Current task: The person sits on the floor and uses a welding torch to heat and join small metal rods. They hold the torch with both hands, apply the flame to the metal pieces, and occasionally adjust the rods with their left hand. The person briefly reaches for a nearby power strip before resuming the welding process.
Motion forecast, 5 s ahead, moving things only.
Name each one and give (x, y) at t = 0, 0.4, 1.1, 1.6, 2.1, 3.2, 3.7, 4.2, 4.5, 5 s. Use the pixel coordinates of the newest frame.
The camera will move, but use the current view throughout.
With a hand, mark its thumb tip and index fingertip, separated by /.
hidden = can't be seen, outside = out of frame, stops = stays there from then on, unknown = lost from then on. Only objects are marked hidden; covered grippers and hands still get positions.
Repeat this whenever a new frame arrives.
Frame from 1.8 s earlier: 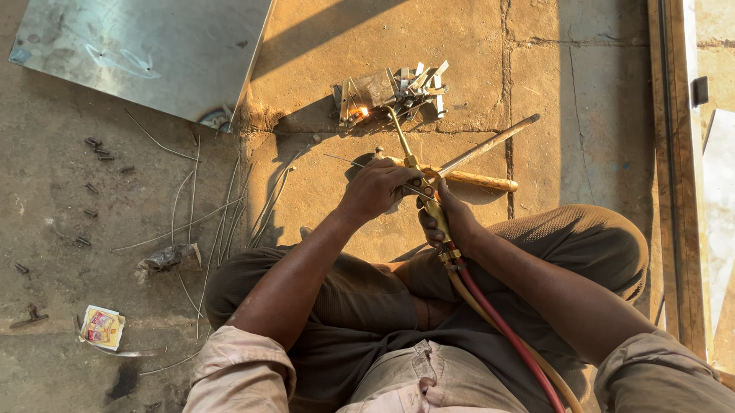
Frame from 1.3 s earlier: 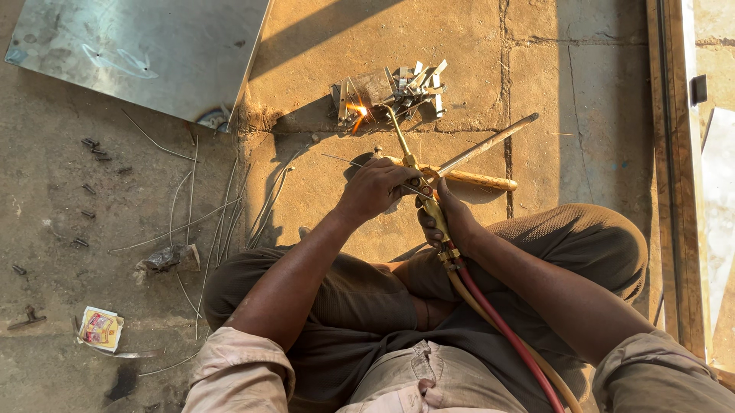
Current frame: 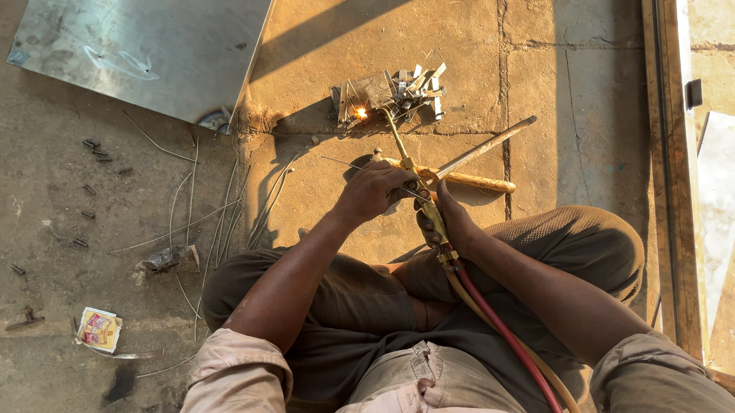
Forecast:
right hand: (447, 180)/(421, 212) (448, 180)/(419, 211) (449, 182)/(421, 211) (434, 188)/(420, 211) (431, 189)/(420, 213) (430, 192)/(421, 213) (427, 194)/(422, 211) (422, 199)/(420, 211) stops

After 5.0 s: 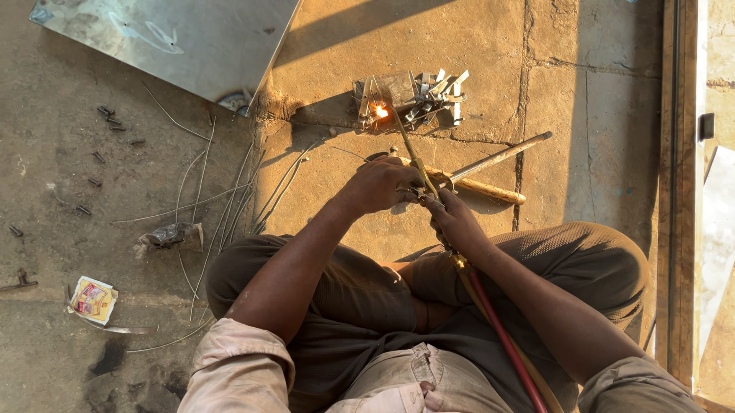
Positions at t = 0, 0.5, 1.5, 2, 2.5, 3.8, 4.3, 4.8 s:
right hand: (427, 199)/(430, 208) (428, 198)/(431, 208) (433, 191)/(429, 208) (439, 186)/(428, 208) (440, 186)/(428, 209) (437, 188)/(423, 211) (441, 193)/(416, 212) (435, 191)/(414, 211)

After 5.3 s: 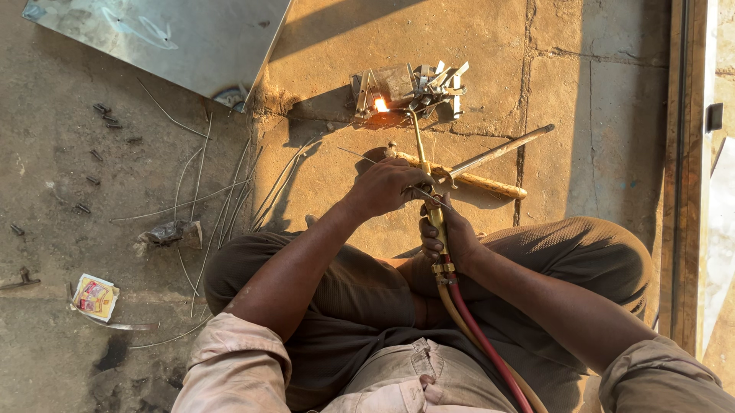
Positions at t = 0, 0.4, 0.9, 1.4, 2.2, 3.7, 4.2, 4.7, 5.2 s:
brass welding torch with hoses: (428, 184) (426, 182) (428, 183) (430, 183) (422, 174) (451, 160) (419, 169) (419, 177) (419, 175)
thin filler wire: (390, 176) (388, 175) (391, 177) (393, 176) (320, 95) (311, 105) stops
left hand: (425, 193)/(430, 181) (425, 192)/(428, 181) (427, 195)/(429, 184) (428, 195)/(430, 182) (319, 98)/(323, 103) (295, 96)/(307, 99) stops
right hand: (447, 192)/(424, 215) (445, 192)/(423, 215) (448, 193)/(424, 215) (450, 193)/(427, 216) (420, 203)/(419, 170) (443, 180)/(446, 157) (419, 199)/(424, 158) (420, 203)/(417, 168) (419, 200)/(417, 165)

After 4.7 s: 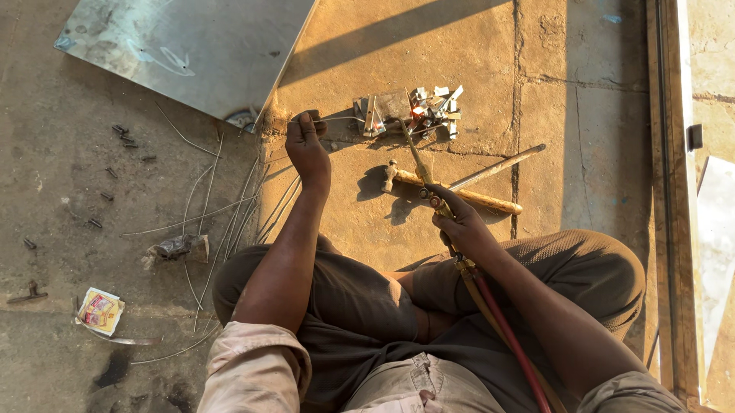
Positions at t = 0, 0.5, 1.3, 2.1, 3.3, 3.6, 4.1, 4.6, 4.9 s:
thin filler wire: (328, 119) (323, 119) (337, 121) (357, 122) (341, 113) (337, 114) stops
short metal rod workpiece: (373, 112) (375, 113) (378, 111) (389, 105) stops
left hand: (304, 116)/(317, 116) (303, 119)/(317, 118) (330, 119)/(338, 118) (370, 123)/(371, 117) (341, 116)/(345, 115) (325, 110)/(337, 113) (319, 113)/(331, 114) stops
right hand: (434, 218)/(429, 184) (433, 216)/(429, 181) (436, 218)/(439, 182) (434, 203)/(435, 213) (432, 202)/(432, 209) (436, 202)/(435, 208) (437, 200)/(436, 207) (438, 202)/(438, 209) (459, 191)/(436, 204)

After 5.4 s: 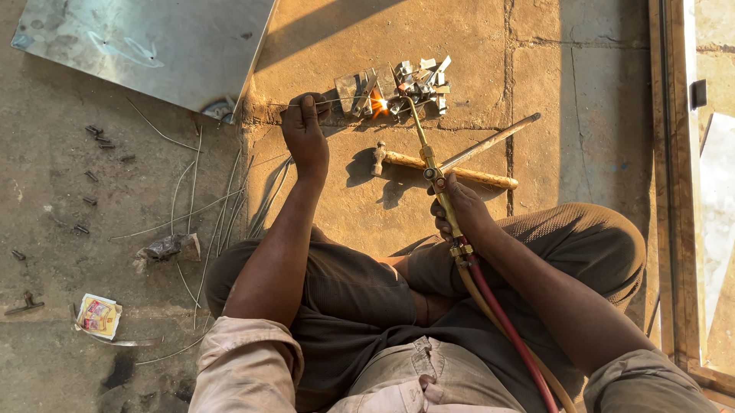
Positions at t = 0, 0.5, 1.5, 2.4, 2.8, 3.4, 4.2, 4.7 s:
right hand: (453, 174)/(430, 195) (453, 174)/(431, 196) (440, 180)/(428, 195) (447, 177)/(429, 197) (448, 177)/(429, 197) (449, 179)/(431, 199) (448, 182)/(432, 200) (442, 188)/(430, 201)

